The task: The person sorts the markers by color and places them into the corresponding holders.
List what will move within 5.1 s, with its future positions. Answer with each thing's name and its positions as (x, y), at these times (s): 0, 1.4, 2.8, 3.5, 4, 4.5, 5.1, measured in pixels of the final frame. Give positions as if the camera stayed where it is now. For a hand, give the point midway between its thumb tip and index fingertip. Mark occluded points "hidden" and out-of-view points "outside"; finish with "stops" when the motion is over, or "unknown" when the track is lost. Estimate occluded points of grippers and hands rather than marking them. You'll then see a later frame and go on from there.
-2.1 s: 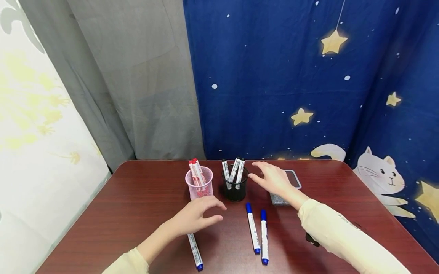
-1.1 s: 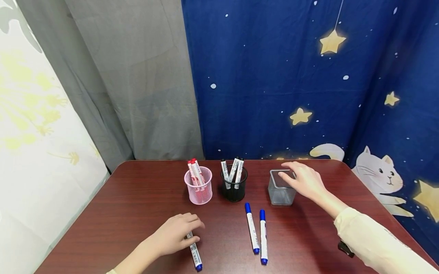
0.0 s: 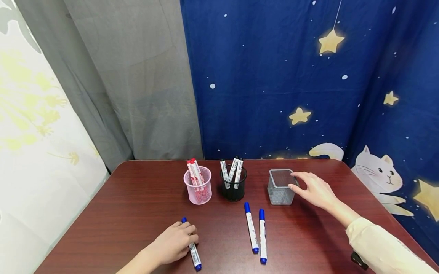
blue-capped white marker: (192, 245) (219, 214) (261, 176) (269, 167) (275, 164) (279, 163) (276, 179)
left hand: (188, 246) (217, 216) (259, 177) (267, 167) (273, 163) (277, 162) (277, 165)

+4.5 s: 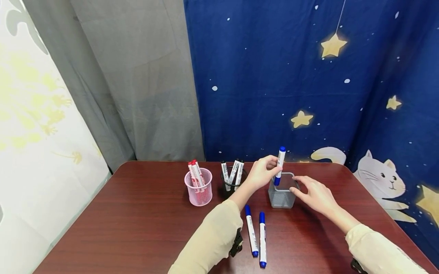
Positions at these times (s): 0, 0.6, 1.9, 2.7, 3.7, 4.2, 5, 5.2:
blue-capped white marker: (280, 166) (277, 182) (279, 188) stops
left hand: (278, 165) (278, 167) (259, 208) (248, 229) (244, 234) stops

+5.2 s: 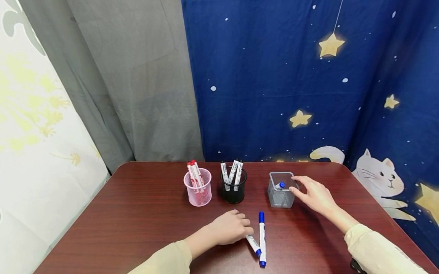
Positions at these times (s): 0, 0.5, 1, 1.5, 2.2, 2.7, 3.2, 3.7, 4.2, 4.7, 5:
blue-capped white marker: (247, 237) (249, 235) (255, 226) (257, 218) (262, 193) (268, 180) (269, 170) (274, 162) (280, 161) (282, 164) (278, 183)
left hand: (243, 235) (245, 237) (253, 229) (255, 221) (260, 196) (266, 181) (266, 171) (272, 162) (277, 161) stops

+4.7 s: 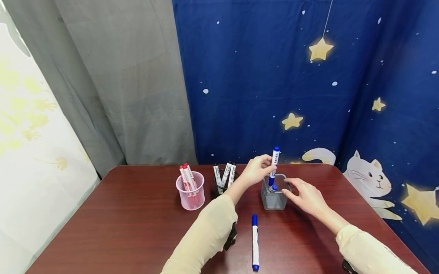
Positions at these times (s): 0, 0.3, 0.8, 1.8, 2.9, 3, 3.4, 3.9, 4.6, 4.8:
blue-capped white marker: (274, 166) (270, 185) stops
left hand: (273, 165) (271, 166) (268, 171) (255, 223) (250, 241) (251, 242) (252, 243) (251, 245) (256, 243) (257, 241)

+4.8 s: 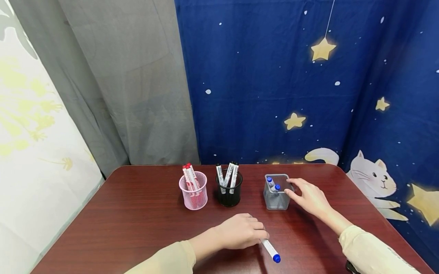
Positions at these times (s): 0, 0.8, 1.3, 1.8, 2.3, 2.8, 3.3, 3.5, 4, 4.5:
blue-capped white marker: (264, 241) (277, 220) (283, 191) (282, 174) (281, 166) (282, 165) (281, 168) (278, 180) (280, 188) (280, 188)
left hand: (260, 241) (273, 224) (280, 195) (280, 177) (279, 166) (281, 163) (279, 168) (279, 168) (275, 169) (270, 180)

